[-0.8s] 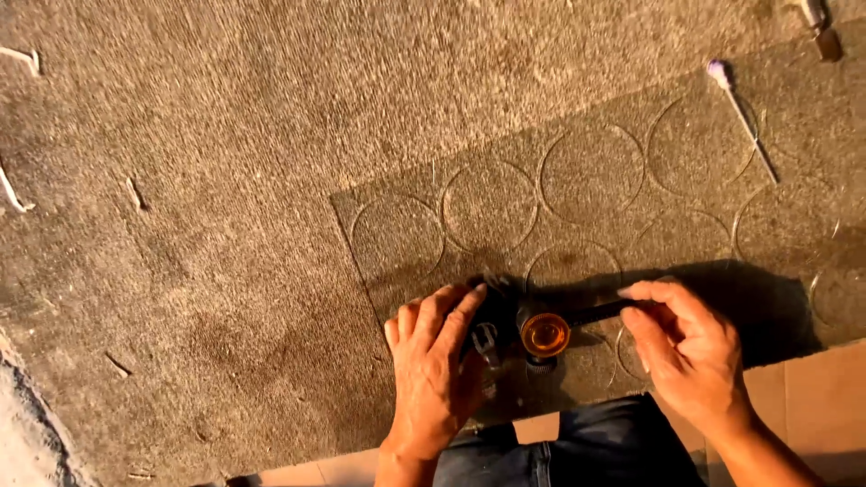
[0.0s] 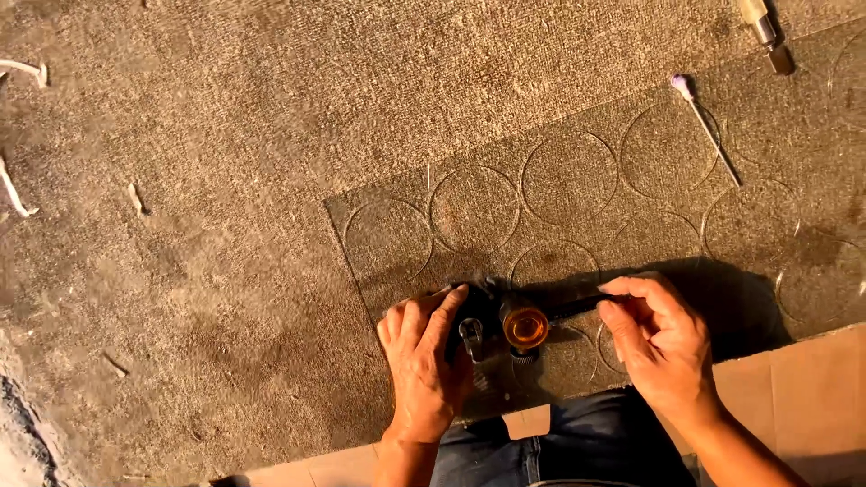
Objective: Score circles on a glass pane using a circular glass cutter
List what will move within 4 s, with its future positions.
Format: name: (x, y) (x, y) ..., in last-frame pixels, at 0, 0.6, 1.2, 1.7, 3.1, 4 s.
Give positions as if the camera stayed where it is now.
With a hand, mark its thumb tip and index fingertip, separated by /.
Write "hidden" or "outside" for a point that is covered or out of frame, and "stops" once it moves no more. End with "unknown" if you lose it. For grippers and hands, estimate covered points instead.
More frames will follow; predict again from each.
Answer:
black circular glass cutter with amber knob: (518, 325) (499, 322) (482, 329) (506, 328) (522, 319) (522, 319)
thin swab stick with purple tip: (706, 129) (706, 129) (706, 129) (706, 129) (718, 152) (489, 363)
left hand: (456, 339)/(463, 285) (465, 358)/(461, 292) (477, 349)/(462, 295) (484, 367)/(449, 308) (369, 391)/(261, 403) (370, 453)/(273, 424)
right hand: (606, 306)/(607, 293) (479, 358)/(466, 349) (442, 356)/(472, 337) (458, 299)/(489, 311) (738, 191)/(742, 204) (527, 382)/(517, 389)

